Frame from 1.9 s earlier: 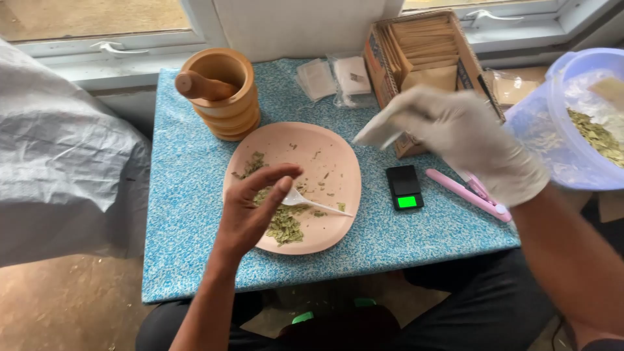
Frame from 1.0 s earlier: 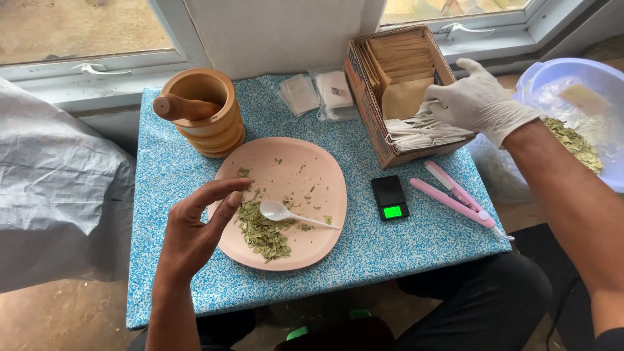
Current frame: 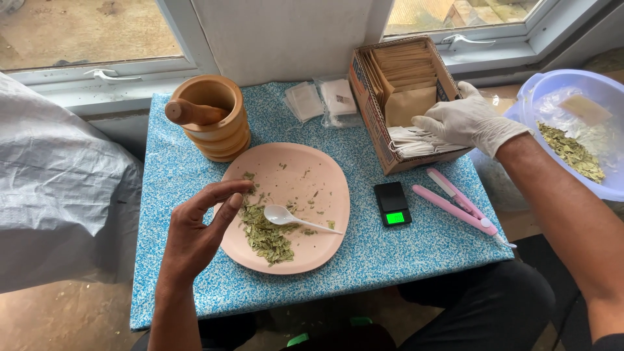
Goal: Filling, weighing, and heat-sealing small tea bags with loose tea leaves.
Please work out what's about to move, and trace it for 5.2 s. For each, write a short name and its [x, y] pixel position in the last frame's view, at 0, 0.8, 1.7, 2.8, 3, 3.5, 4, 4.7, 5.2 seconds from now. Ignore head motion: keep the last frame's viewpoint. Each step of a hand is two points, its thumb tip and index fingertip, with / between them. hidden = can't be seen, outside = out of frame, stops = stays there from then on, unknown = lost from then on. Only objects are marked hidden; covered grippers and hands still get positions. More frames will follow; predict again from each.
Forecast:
white drawstring tea bag: [305, 101] [305, 101] [305, 101] [305, 101] [305, 101] [299, 99] [300, 98] [290, 107] [267, 233]
left hand: [237, 198]/[248, 180] [239, 201]/[248, 188] [203, 194]/[207, 194] [198, 181]/[201, 173] [202, 184]/[204, 175] [199, 185]/[203, 176] [201, 184]/[206, 176] [196, 184]/[196, 174] [262, 218]/[262, 189]
right hand: [411, 119]/[424, 124] [419, 119]/[432, 136] [348, 167]/[336, 161] [315, 146]/[307, 137] [315, 117]/[310, 110] [320, 105]/[315, 105] [310, 94]/[323, 104] [313, 111]/[305, 68] [283, 217]/[264, 181]

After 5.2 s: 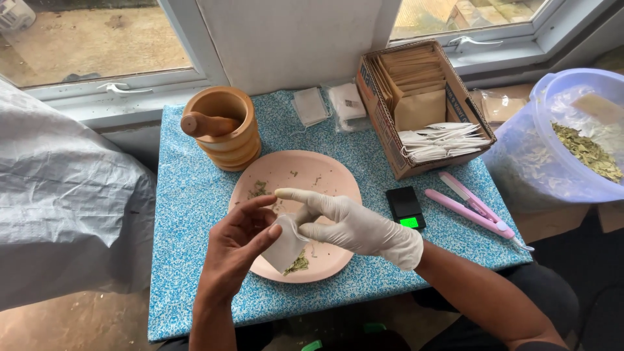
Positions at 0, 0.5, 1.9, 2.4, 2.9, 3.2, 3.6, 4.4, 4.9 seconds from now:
white drawstring tea bag: [284, 245] [270, 220] [266, 238] [275, 235] [276, 232] [268, 227] [270, 229] [265, 235] [258, 236]
left hand: [278, 230]/[276, 199] [265, 223]/[266, 209] [284, 236]/[287, 222] [284, 227]/[289, 218] [285, 222]/[289, 222] [277, 216]/[289, 221] [276, 216]/[291, 223] [270, 213]/[287, 233] [265, 216]/[287, 231]
right hand: [299, 228]/[278, 192] [290, 222]/[287, 211] [274, 238]/[290, 241] [291, 214]/[300, 234] [296, 223]/[296, 215] [305, 221]/[288, 215] [298, 233]/[288, 221] [303, 224]/[290, 204] [293, 239]/[280, 225]

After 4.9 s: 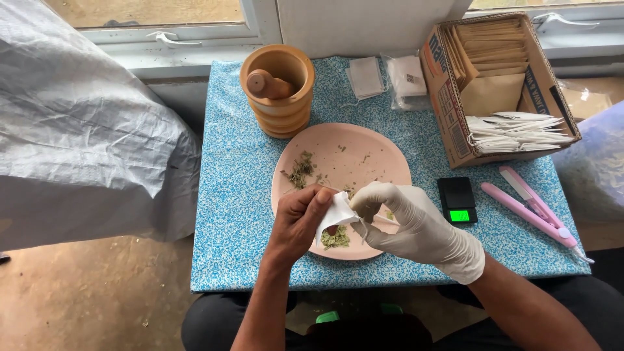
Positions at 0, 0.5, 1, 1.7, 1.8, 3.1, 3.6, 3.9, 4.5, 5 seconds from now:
white drawstring tea bag: [335, 214] [327, 216] [321, 209] [299, 208] [286, 206] [274, 204] [281, 219] [291, 217] [309, 213] [316, 212]
white plastic spoon: hidden hidden hidden [339, 216] [339, 216] [367, 242] [352, 212] [351, 207] [376, 198] [352, 202]
left hand: [326, 191]/[344, 209] [321, 184]/[350, 194] [331, 229]/[327, 178] [309, 222]/[302, 196] [298, 216]/[287, 193] [289, 213]/[288, 185] [296, 228]/[297, 194] [302, 230]/[306, 199] [321, 224]/[321, 185] [328, 227]/[327, 183]
right hand: [353, 218]/[347, 203] [350, 209]/[342, 207] [328, 200]/[324, 203] [329, 211]/[324, 186] [353, 196]/[352, 186] [389, 236]/[382, 230] [378, 207]/[371, 207] [374, 200]/[362, 200] [400, 194]/[385, 185] [392, 181]/[367, 181]

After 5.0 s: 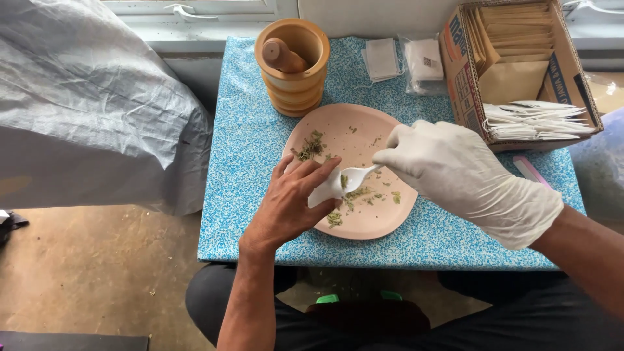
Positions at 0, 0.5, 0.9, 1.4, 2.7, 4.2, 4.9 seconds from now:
white drawstring tea bag: [327, 187] [314, 178] [290, 163] [290, 162] [293, 187] [323, 188] [331, 185]
white plastic spoon: [365, 173] [348, 167] [374, 215] [360, 218] [356, 177] [369, 174] [365, 176]
left hand: [338, 203]/[339, 159] [326, 188]/[328, 151] [303, 176]/[295, 134] [305, 177]/[295, 129] [306, 201]/[304, 164] [335, 201]/[335, 150] [337, 198]/[337, 144]
right hand: [405, 160]/[379, 159] [393, 137]/[394, 158] [405, 211]/[390, 203] [383, 213]/[371, 213] [379, 172]/[370, 172] [392, 172]/[377, 166] [404, 160]/[392, 161]

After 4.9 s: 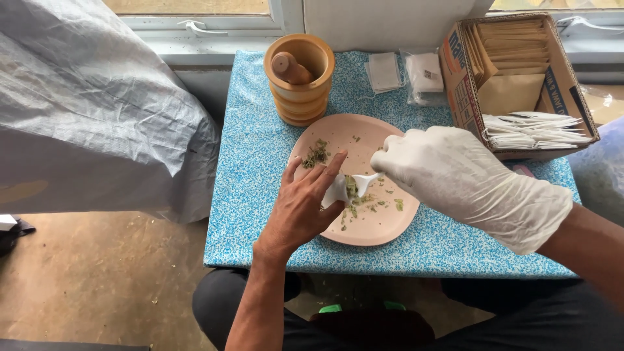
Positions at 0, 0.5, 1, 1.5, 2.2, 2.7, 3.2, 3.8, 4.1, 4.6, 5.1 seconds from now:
white drawstring tea bag: [335, 190] [336, 187] [335, 186] [300, 166] [283, 162] [282, 161] [290, 168] [297, 184] [295, 190] [307, 196] [317, 195]
white plastic spoon: [370, 179] [370, 175] [359, 179] [374, 166] [355, 151] [336, 171] [383, 150] [389, 193] [383, 172] [368, 183] [373, 176]
left hand: [341, 204]/[342, 151] [345, 200]/[345, 154] [348, 201]/[347, 152] [309, 183]/[293, 131] [296, 174]/[273, 125] [294, 175]/[271, 125] [304, 182]/[284, 130] [311, 198]/[304, 145] [309, 202]/[307, 149] [318, 211]/[319, 153] [326, 207]/[330, 154]
right hand: [407, 166]/[395, 167] [421, 153]/[414, 176] [405, 153]/[399, 178] [402, 153]/[401, 147] [377, 145]/[369, 142] [354, 161]/[348, 160] [404, 145]/[396, 141] [406, 186]/[401, 181] [403, 169]/[395, 164] [391, 175]/[380, 170] [399, 169]/[388, 164]

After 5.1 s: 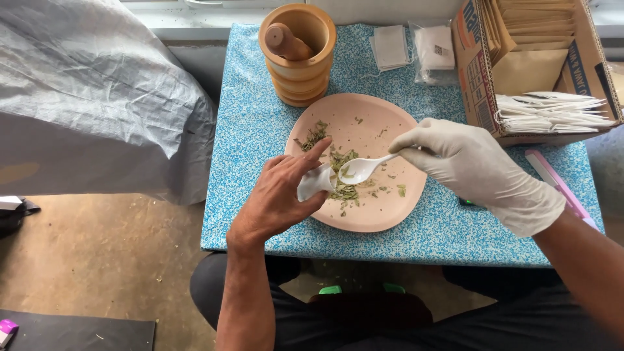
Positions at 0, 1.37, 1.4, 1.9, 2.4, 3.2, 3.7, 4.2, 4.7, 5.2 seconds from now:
white drawstring tea bag: [315, 182] [288, 156] [289, 156] [295, 157] [302, 169] [300, 175] [318, 183] [329, 188] [341, 189] [333, 179]
white plastic spoon: [374, 163] [343, 173] [348, 173] [360, 153] [396, 135] [385, 166] [397, 177] [391, 178] [377, 176] [405, 161]
left hand: [324, 195]/[329, 139] [300, 171]/[280, 115] [301, 171]/[282, 115] [305, 172]/[293, 116] [315, 183]/[311, 128] [312, 188]/[311, 130] [324, 194]/[332, 160] [329, 201]/[339, 170] [336, 200]/[345, 176] [341, 191]/[350, 157]
right hand: [402, 156]/[391, 151] [359, 168]/[355, 164] [365, 168]/[360, 164] [381, 148]/[373, 144] [419, 134]/[414, 127] [416, 158]/[405, 158] [418, 174]/[411, 167] [413, 169]/[407, 172] [398, 172]/[387, 167] [434, 157]/[419, 153]

